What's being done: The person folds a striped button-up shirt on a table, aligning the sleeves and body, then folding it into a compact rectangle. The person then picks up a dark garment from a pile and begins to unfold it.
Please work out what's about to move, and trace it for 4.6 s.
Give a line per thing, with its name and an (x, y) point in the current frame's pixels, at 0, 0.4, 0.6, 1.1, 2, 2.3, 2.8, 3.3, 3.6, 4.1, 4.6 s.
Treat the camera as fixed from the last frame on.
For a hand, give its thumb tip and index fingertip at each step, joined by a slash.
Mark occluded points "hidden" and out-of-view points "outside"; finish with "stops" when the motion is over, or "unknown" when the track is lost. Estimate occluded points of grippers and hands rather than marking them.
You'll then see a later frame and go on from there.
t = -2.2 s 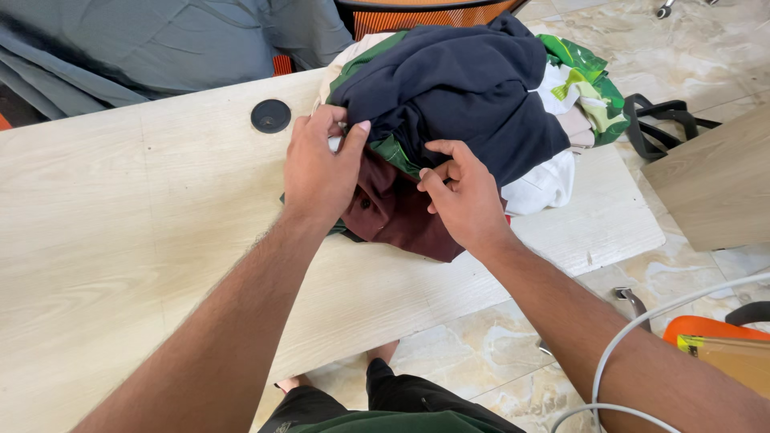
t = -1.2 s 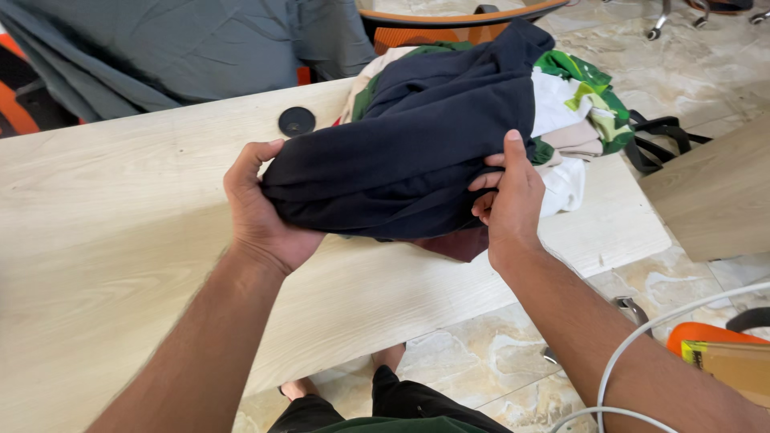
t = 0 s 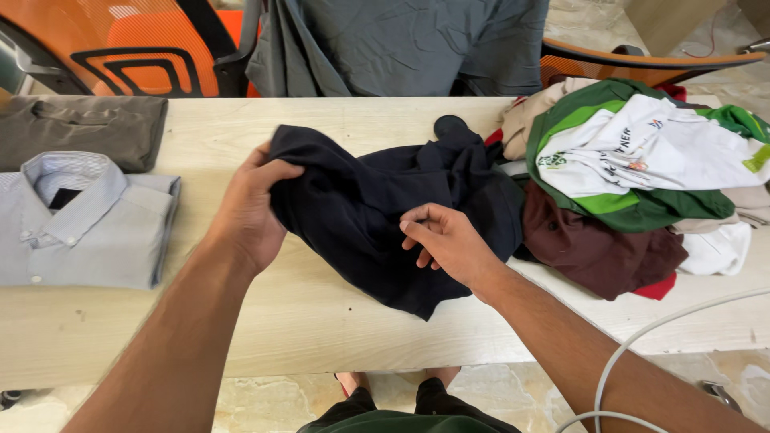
dark navy garment: (403, 210) (411, 224) (415, 223) (406, 236) (399, 426) outside outside outside outside outside outside
left hand: (293, 164)/(297, 138) (346, 205)/(362, 211) (358, 228)/(366, 242) (357, 302)/(357, 315) outside outside outside outside outside outside outside
right hand: (404, 225)/(401, 230) (368, 225)/(397, 167) (356, 248)/(364, 202) (365, 308)/(362, 289) outside outside outside outside outside outside outside

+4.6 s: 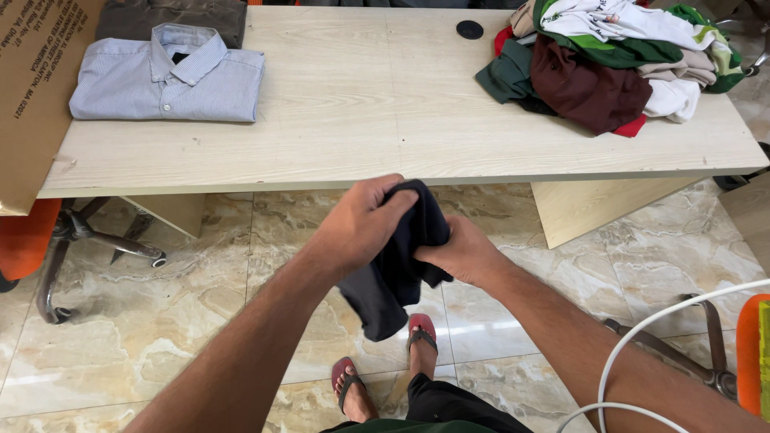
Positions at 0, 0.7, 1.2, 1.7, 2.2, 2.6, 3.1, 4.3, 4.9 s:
dark navy garment: (397, 259) (408, 264) (425, 232) (416, 229) (405, 243) (436, 251) (424, 229) (398, 250) (434, 233)
left hand: (411, 194)/(414, 212) (403, 203)/(421, 166) (403, 120)/(410, 163) (457, 141)/(457, 168) (432, 181)/(416, 182) (389, 226)/(384, 230) (407, 283)/(389, 263) (408, 193)/(409, 201) (426, 232)/(408, 206)
right hand: (416, 256)/(419, 256) (402, 215)/(397, 224) (421, 261)/(426, 239) (415, 245)/(416, 222) (418, 205)/(408, 215) (441, 189)/(434, 182) (456, 157)/(436, 153) (428, 203)/(456, 152) (422, 195)/(450, 179)

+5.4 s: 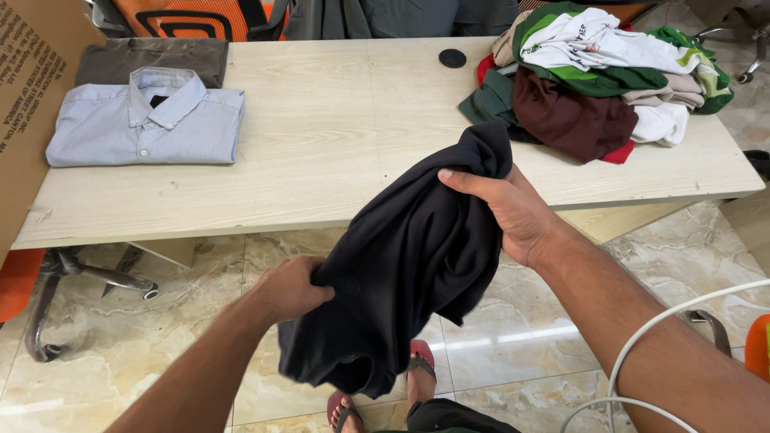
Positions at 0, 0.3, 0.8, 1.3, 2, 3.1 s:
dark navy garment: (397, 259) (405, 223) (413, 221) (435, 222) (396, 181) (366, 128)
left hand: (329, 295)/(328, 272) (334, 235)/(321, 241) (411, 163)/(404, 161) (462, 164)/(444, 153) (418, 126)/(376, 125) (364, 47)/(358, 48)
right hand: (443, 173)/(442, 161) (468, 153)/(467, 151) (441, 212)/(454, 152) (444, 179)/(448, 169) (412, 125)/(412, 123) (400, 55)/(386, 66)

